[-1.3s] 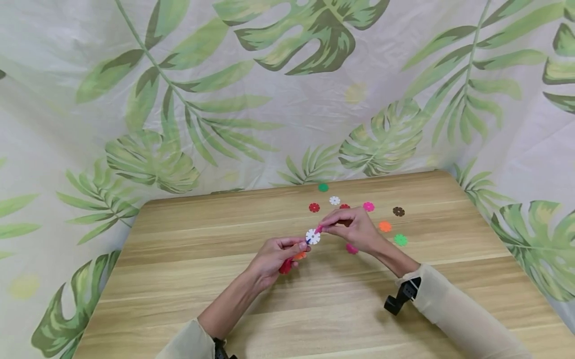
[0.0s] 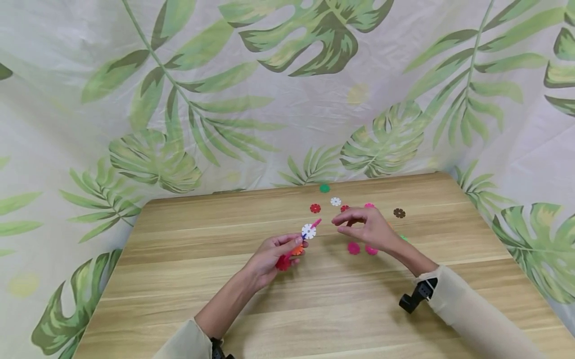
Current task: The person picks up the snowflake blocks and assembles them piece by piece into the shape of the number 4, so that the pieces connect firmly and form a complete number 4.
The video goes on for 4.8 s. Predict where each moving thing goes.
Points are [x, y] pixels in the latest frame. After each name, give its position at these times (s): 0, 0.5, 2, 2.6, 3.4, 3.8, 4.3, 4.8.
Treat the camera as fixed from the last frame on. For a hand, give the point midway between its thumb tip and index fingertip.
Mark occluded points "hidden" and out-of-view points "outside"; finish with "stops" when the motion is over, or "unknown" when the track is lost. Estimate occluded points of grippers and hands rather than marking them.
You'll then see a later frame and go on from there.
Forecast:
white snowflake block: hidden hidden [370, 231] [370, 230] [358, 224] [348, 222] [339, 221] [332, 218]
right hand: [324, 226] [343, 226] [357, 232] [356, 231] [346, 225] [338, 222] [328, 220] [322, 217]

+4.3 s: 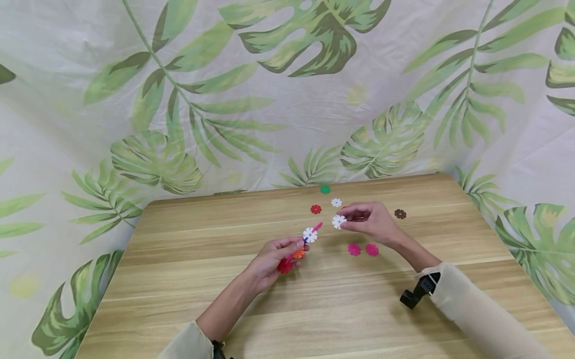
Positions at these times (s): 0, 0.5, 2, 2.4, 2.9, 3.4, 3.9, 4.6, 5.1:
pink snowflake block: [318, 226] [319, 228] [322, 228] [322, 227] [321, 224] [321, 222] [322, 221] [315, 215] [308, 211]
white snowflake block: [339, 221] [332, 219] [329, 220] [329, 221] [327, 216] [326, 213] [326, 212] [318, 206] [309, 200]
right hand: [328, 220] [322, 217] [318, 217] [318, 218] [317, 214] [317, 211] [316, 208] [329, 218] [340, 234]

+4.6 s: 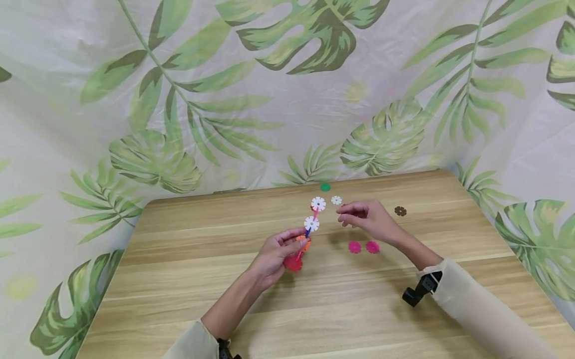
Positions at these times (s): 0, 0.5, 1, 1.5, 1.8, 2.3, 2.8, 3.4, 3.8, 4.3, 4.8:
pink snowflake block: [315, 213] [308, 210] [306, 209] [305, 207] [305, 208] [305, 206] [299, 203] [294, 203] [298, 203] stops
white snowflake block: [318, 204] [309, 199] [307, 198] [305, 198] [306, 197] [305, 196] [298, 194] [293, 194] [295, 194] stops
pink snowflake block: [355, 247] [355, 247] [353, 247] [353, 246] [353, 245] [352, 246] [346, 244] [340, 245] [334, 244] [326, 244] [322, 243]
left hand: [297, 235] [292, 234] [291, 232] [292, 230] [292, 231] [292, 231] [290, 228] [288, 227] [291, 228] stops
right hand: [329, 216] [340, 232] [340, 244] [341, 246] [342, 246] [340, 245] [335, 243] [328, 244] [324, 243] [318, 241] [313, 241]

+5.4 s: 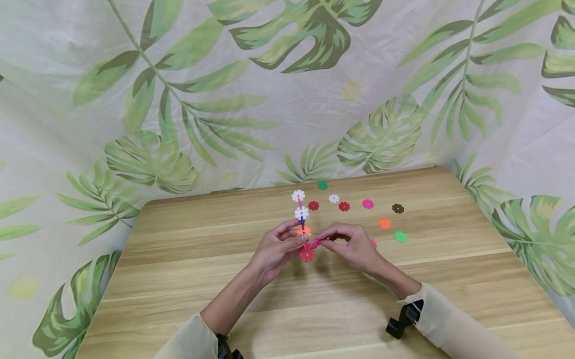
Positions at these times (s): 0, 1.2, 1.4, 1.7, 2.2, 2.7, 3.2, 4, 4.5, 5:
right hand: [308, 241] [302, 242] [302, 241] [303, 241] [307, 241] [335, 232] [358, 225] [371, 233] [358, 242] [356, 243]

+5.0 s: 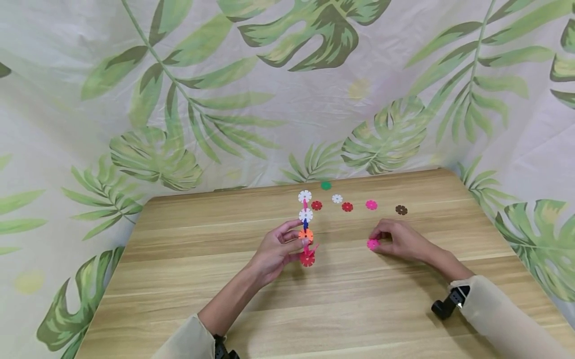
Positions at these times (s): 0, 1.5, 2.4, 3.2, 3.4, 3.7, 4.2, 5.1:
pink snowflake block: [305, 205] [307, 204] [309, 200] [315, 199] [315, 199] [315, 198] [320, 199] [324, 201]
white snowflake block: [305, 196] [307, 195] [310, 191] [317, 190] [317, 190] [317, 188] [324, 190] [328, 192]
pink snowflake block: [373, 244] [348, 241] [332, 237] [324, 238] [322, 239] stops
right hand: [359, 243] [336, 240] [321, 235] [313, 235] stops

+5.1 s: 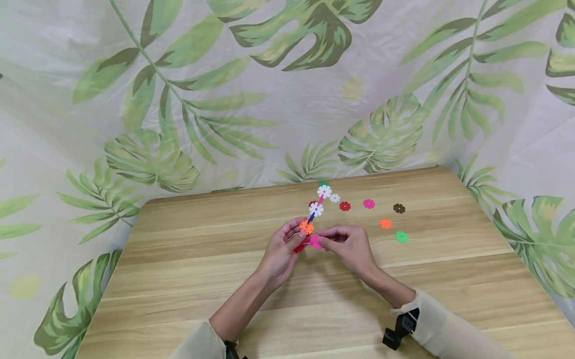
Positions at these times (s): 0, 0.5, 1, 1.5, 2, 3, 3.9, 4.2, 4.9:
multicolored snowflake block assembly: [307, 227] [307, 227] [305, 226] [302, 225] [298, 223] [294, 226] [289, 225] stops
pink snowflake block: [321, 200] [321, 200] [318, 199] [314, 195] [310, 195] [306, 197] [301, 198] stops
white snowflake block: [324, 191] [326, 192] [324, 189] [318, 186] [314, 185] [311, 188] [304, 188] stops
pink snowflake block: [305, 242] [305, 242] [305, 240] [304, 239] [300, 239] [296, 242] stops
pink snowflake block: [315, 241] [314, 241] [314, 238] [312, 237] [309, 238] [306, 238] stops
left hand: [295, 225] [295, 224] [294, 223] [291, 220] [286, 220] [285, 220] stops
right hand: [307, 237] [305, 237] [306, 235] [307, 234] [327, 232] [373, 225] [387, 235] [387, 237] [382, 235]

